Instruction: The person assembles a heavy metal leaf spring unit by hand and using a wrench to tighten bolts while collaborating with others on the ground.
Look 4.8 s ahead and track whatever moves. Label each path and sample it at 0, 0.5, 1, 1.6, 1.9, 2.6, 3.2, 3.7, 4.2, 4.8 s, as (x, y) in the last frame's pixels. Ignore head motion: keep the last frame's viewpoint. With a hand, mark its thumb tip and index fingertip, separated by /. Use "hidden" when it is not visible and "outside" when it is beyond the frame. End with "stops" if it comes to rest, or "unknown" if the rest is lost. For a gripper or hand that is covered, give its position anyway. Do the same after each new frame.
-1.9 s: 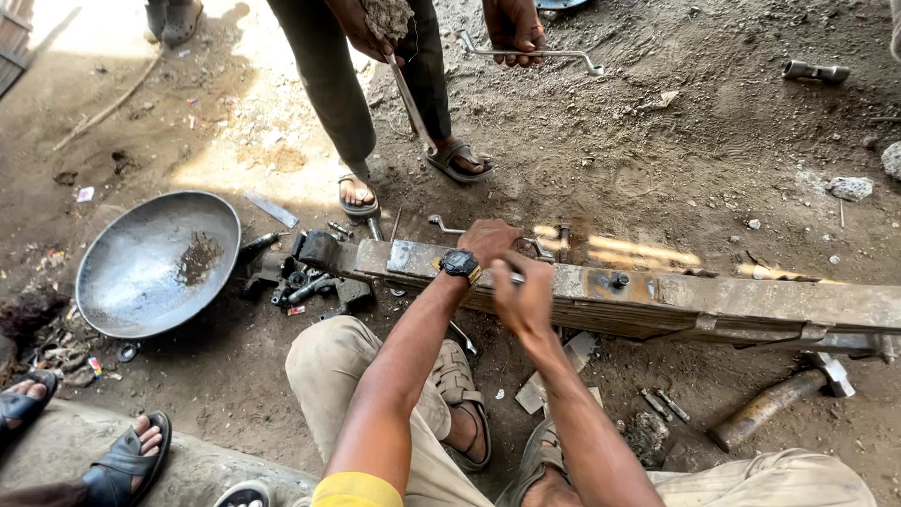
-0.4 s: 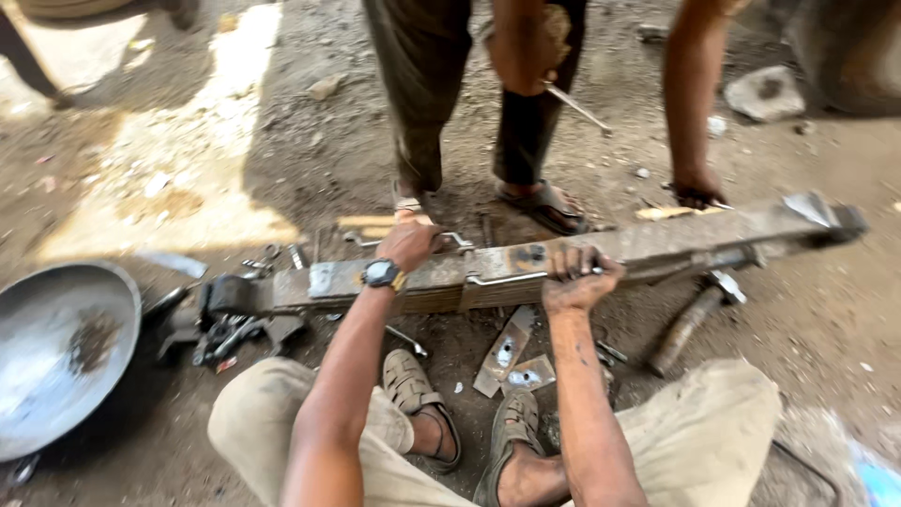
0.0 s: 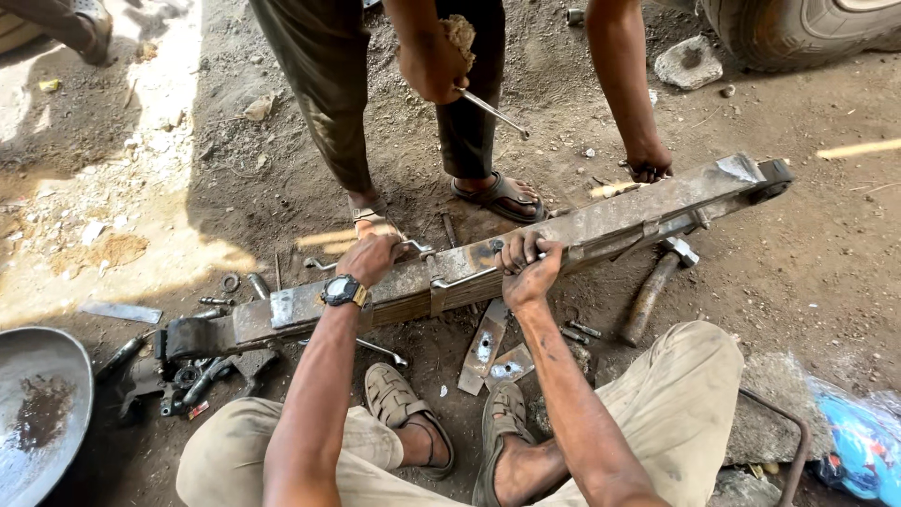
shiny ring wrench: (481, 272) (393, 300) (441, 297) (496, 278) (494, 277) (433, 285) (494, 277) (493, 273) (394, 293) (490, 287)
right hand: (543, 236)/(534, 256) (344, 299)/(358, 306) (472, 260)/(460, 286) (567, 255)/(553, 269) (565, 246)/(554, 264) (414, 272)/(413, 273) (566, 245)/(556, 265) (565, 243)/(556, 260) (360, 289)/(368, 300) (563, 256)/(553, 275)

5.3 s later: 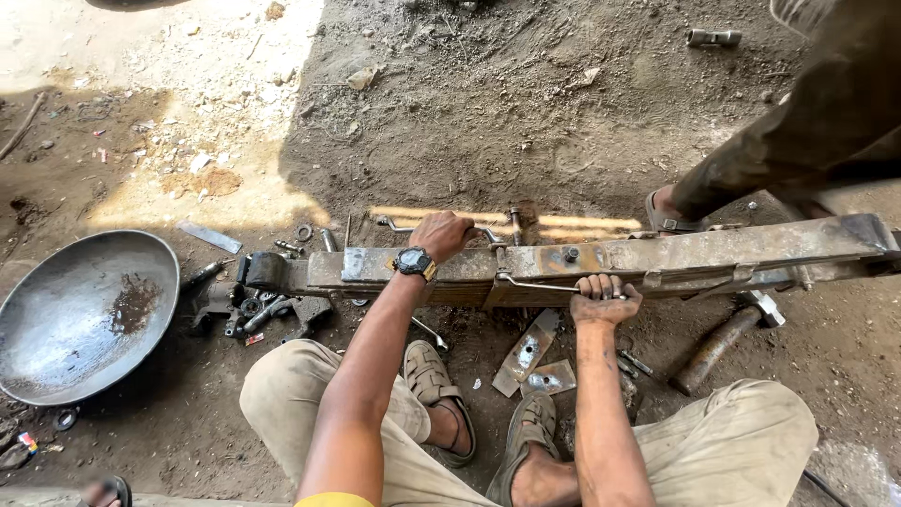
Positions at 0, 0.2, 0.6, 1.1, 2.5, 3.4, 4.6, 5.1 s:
shiny ring wrench: (555, 287) (561, 279) (461, 274) (560, 293) (540, 297) (476, 279) (551, 295) (554, 281)
right hand: (630, 281)/(617, 294) (640, 269)/(626, 284) (423, 261)/(418, 258) (639, 281)/(622, 296) (603, 269)/(598, 286) (447, 271)/(442, 269) (617, 295)/(608, 302) (612, 266)/(602, 280)

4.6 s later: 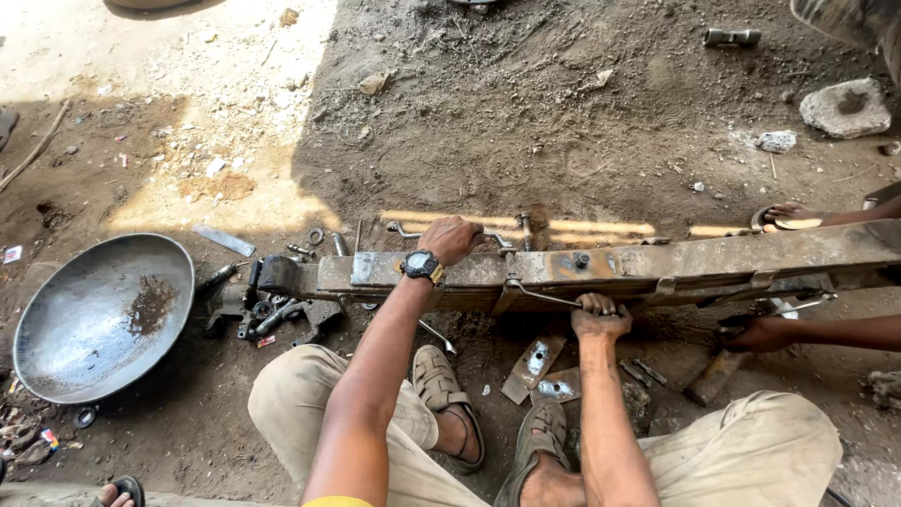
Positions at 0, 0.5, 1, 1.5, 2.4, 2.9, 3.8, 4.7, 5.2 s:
shiny ring wrench: (558, 299) (558, 288) (467, 301) (457, 310) (460, 299) (544, 304) (506, 313) (499, 318) (526, 383)
right hand: (625, 299)/(615, 306) (617, 273)/(606, 286) (472, 294)/(438, 306) (412, 308)/(405, 327) (426, 300)/(412, 312) (566, 320)/(565, 317) (519, 308)/(514, 308) (506, 314)/(507, 314) (530, 372)/(540, 369)

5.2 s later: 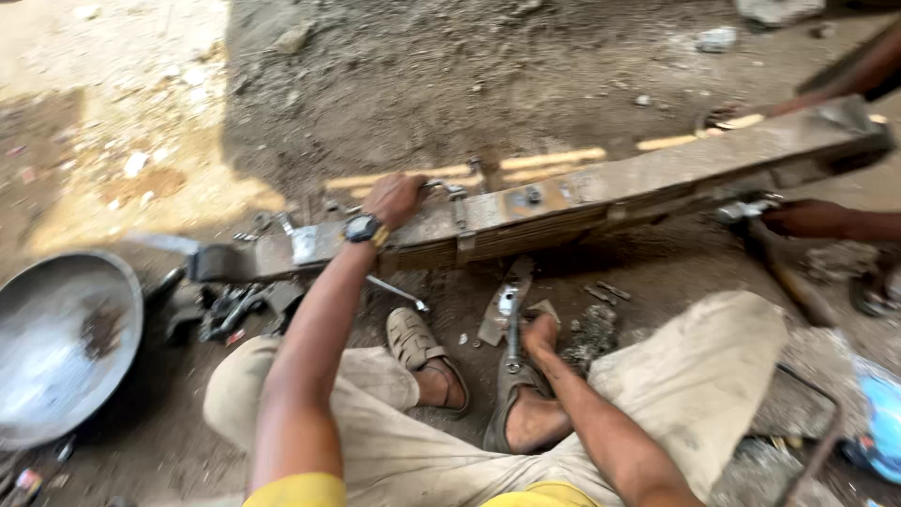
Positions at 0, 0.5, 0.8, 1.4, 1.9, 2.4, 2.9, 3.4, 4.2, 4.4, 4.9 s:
long offset ring wrench: (408, 194) (401, 195) (416, 163) (451, 176) (445, 164) (447, 157) (435, 132) (441, 262) (471, 237) (470, 240) (479, 253)
shiny ring wrench: (512, 331) (491, 330) stops
steel clamp bolt: (459, 213) (459, 213) (459, 213) (459, 213) (459, 213) (459, 213) (460, 143) (494, 272) (514, 247) (513, 249) (522, 260)
small steel nut: hidden hidden hidden hidden hidden hidden (471, 233) (494, 252) (531, 282) (533, 278) (539, 267)
left hand: (426, 190)/(421, 193) (421, 191)/(417, 191) (427, 172)/(415, 185) (460, 190)/(445, 201) (458, 181)/(444, 193) (449, 166)/(439, 180) (448, 147)/(438, 139) (473, 278)/(471, 272) (495, 250)/(481, 255) (493, 253)/(484, 258) (502, 269)/(486, 262)
right hand: (512, 321)/(522, 317) (515, 321)/(529, 322) (502, 322)/(507, 316) (481, 357)/(479, 355) (481, 357)/(478, 358) (464, 315)/(465, 306) (454, 240)/(462, 224) (519, 286)/(513, 275) (533, 278)/(530, 261) (534, 267)/(524, 259) (538, 272)/(536, 260)

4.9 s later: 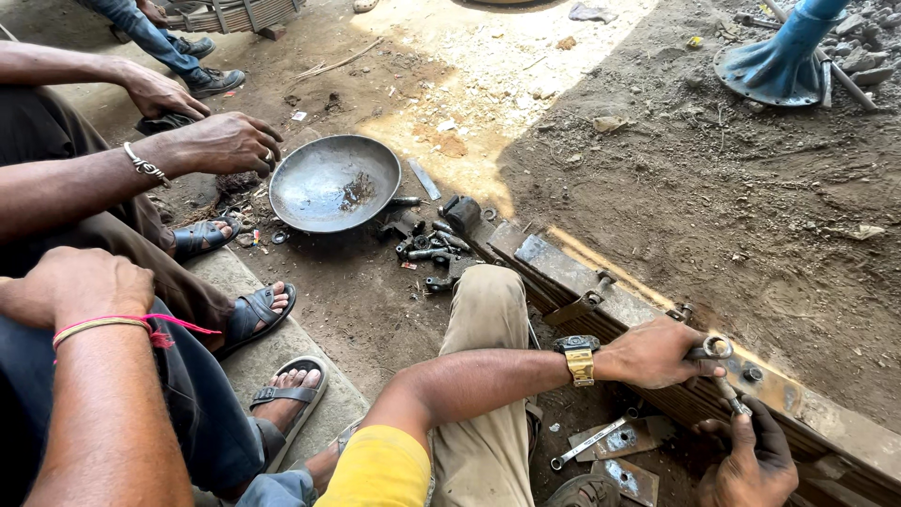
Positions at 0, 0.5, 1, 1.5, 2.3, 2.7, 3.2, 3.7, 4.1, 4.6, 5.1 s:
long offset ring wrench: (705, 351) (703, 355) (705, 359) (705, 359) (698, 355) (709, 373) (707, 363) (707, 368) (704, 374) (658, 312) (657, 279)
steel clamp bolt: (728, 393) (729, 396) (718, 394) (722, 399) (716, 389) (727, 407) (723, 399) (720, 402) (712, 406) hidden hidden
small steel nut: (743, 411) (747, 416) (731, 412) (737, 419) (728, 408) (737, 428) (731, 419) (725, 421) (718, 422) hidden hidden
left hand: (722, 377)/(699, 363) (721, 381)/(690, 373) (711, 377)/(685, 368) (723, 381)/(679, 382) (717, 370)/(676, 371) (721, 390)/(709, 381) (712, 377)/(697, 373) (715, 382)/(691, 375) (716, 394)/(695, 387) (676, 333)/(665, 292) (651, 280)/(662, 274)
right hand: (742, 413)/(745, 403) (735, 415)/(744, 409) (732, 410)/(721, 416) (746, 414)/(730, 423) (725, 420)/(739, 417) (770, 424)/(719, 433) (746, 408)/(711, 416) (752, 412)/(706, 418) (743, 414)/(699, 428) outside outside

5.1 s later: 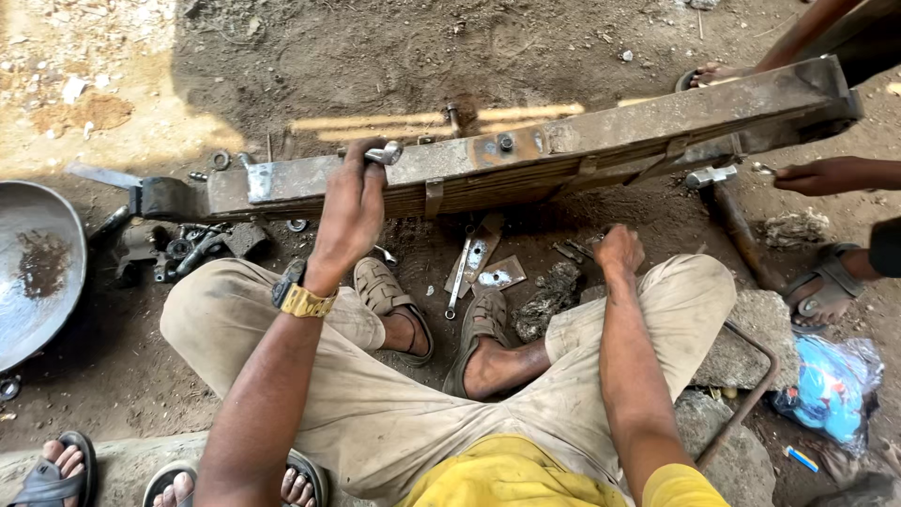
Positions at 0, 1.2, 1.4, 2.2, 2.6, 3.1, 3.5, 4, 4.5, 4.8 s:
long offset ring wrench: (377, 155) (380, 150) (392, 145) (286, 166) (289, 164) (284, 168) (281, 125) (274, 137) stops
pair of short metal pins: (573, 251) (568, 217) (629, 275) hidden hidden hidden hidden hidden hidden hidden
left hand: (372, 163)/(381, 144) (380, 159)/(397, 137) (392, 161)/(409, 132) (354, 149)/(355, 151) (352, 152)/(353, 153) (352, 158)/(357, 160) (357, 151)/(353, 162) (367, 174)/(346, 170) stops
right hand: (596, 244)/(612, 239) (564, 233)/(584, 224) (628, 293)/(640, 282) unknown

